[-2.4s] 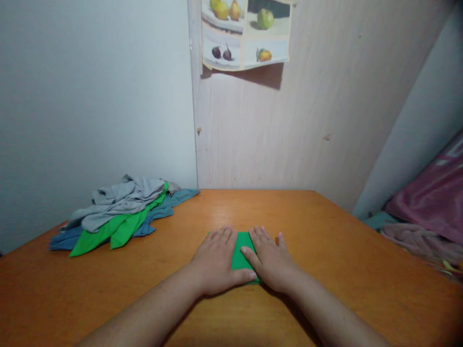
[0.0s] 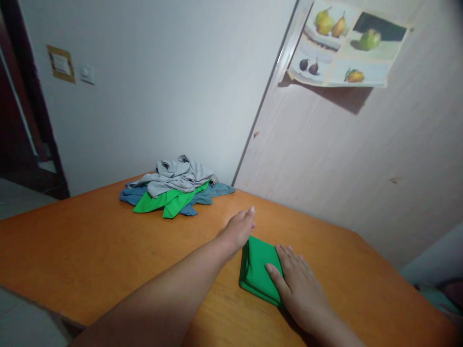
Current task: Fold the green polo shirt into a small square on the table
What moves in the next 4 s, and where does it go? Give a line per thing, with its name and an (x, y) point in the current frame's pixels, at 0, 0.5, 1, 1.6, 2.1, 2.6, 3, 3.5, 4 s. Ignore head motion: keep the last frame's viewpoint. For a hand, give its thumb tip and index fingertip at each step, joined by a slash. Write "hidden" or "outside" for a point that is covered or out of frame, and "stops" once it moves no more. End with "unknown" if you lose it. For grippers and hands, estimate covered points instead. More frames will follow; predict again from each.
left hand: (253, 208)/(256, 219) (252, 215)/(254, 226) (255, 229)/(254, 233) (257, 246)/(263, 241) (255, 253)/(261, 245) unknown
right hand: (268, 269)/(277, 250) (266, 264)/(274, 244) (257, 264)/(260, 243) (260, 264)/(259, 242) (269, 268)/(261, 263) (261, 276)/(255, 277) (263, 276)/(254, 279) (263, 279)/(252, 280) (266, 282)/(248, 286)

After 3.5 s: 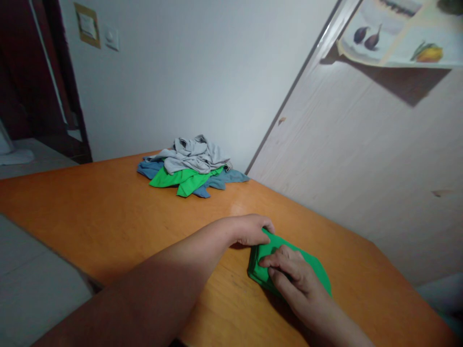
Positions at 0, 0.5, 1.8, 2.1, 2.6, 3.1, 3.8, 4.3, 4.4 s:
left hand: (264, 244)/(274, 239) (264, 244)/(274, 239) (293, 230)/(289, 227) (304, 259)/(298, 238) (297, 272)/(283, 239) (300, 284)/(282, 241) (298, 288)/(282, 241) unknown
right hand: (273, 272)/(262, 271) (276, 275)/(258, 275) (321, 239)/(305, 238) (302, 242)/(294, 236) (289, 245)/(292, 237) (287, 245)/(289, 237) (288, 245)/(288, 240) (293, 244)/(287, 237) (296, 246)/(290, 237)

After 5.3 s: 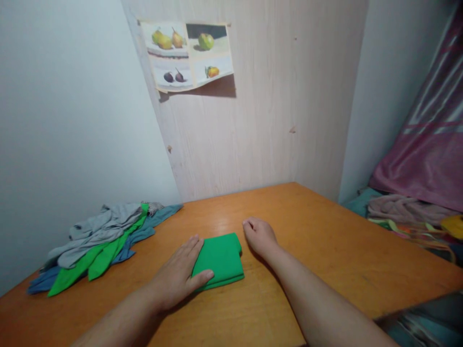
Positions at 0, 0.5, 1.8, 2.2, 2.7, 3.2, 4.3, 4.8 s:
left hand: (210, 275)/(203, 243) (204, 257)/(199, 238) (230, 260)/(222, 238) (227, 258)/(222, 238) (221, 257)/(220, 240) (192, 234)/(198, 229) (186, 257)/(196, 247) (186, 264)/(198, 255)
right hand: (246, 222)/(247, 232) (249, 223)/(250, 233) (240, 228)/(242, 238) (224, 247)/(223, 237) (225, 250)/(224, 238) (226, 250)/(225, 239) (231, 256)/(230, 239) (231, 251)/(231, 235)

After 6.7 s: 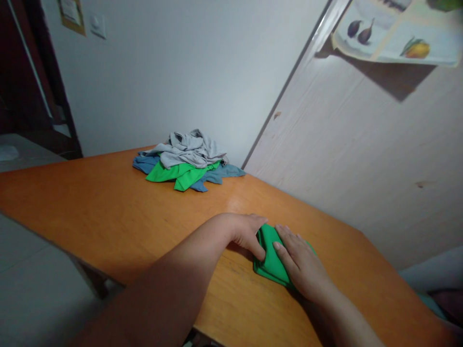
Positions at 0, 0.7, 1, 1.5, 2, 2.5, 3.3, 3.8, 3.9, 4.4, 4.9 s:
left hand: (264, 262)/(269, 229) (263, 268)/(269, 233) (276, 250)/(269, 225) (273, 253)/(270, 239) (268, 241)/(268, 241) (270, 251)/(268, 242) (268, 256)/(269, 240) (261, 221)/(255, 215) (261, 214)/(257, 212) (293, 236)/(284, 221) (291, 257)/(276, 228)
right hand: (275, 248)/(275, 228) (274, 247)/(275, 228) (274, 247)/(275, 228) (274, 249)/(274, 228) (270, 258)/(273, 229) (266, 260)/(272, 229) (265, 266)/(271, 229) (266, 265)/(273, 229) (271, 261)/(274, 229) (306, 234)/(298, 224) (290, 239)/(288, 231)

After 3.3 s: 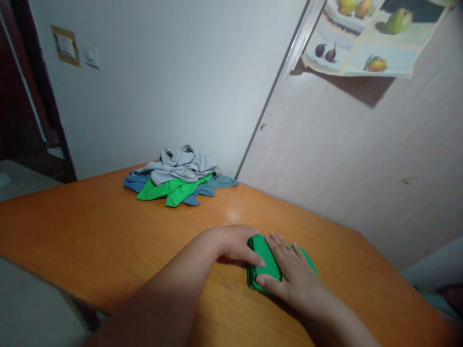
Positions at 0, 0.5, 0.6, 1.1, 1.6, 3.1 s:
left hand: (263, 268)/(263, 251) (254, 231)/(249, 225) (253, 224)/(251, 222) (285, 246)/(277, 229) (286, 268)/(270, 237) (266, 218)/(256, 230)
right hand: (261, 279)/(266, 239) (262, 278)/(267, 239) (266, 273)/(268, 238) (299, 241)/(292, 231) (284, 248)/(284, 239) (281, 259)/(279, 242)

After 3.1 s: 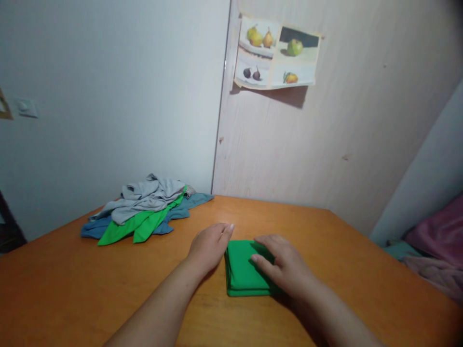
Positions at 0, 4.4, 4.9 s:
left hand: (233, 227)/(230, 240) (245, 253)/(245, 255) (246, 259)/(244, 257)
right hand: (254, 261)/(252, 245) (311, 222)/(313, 227) unknown

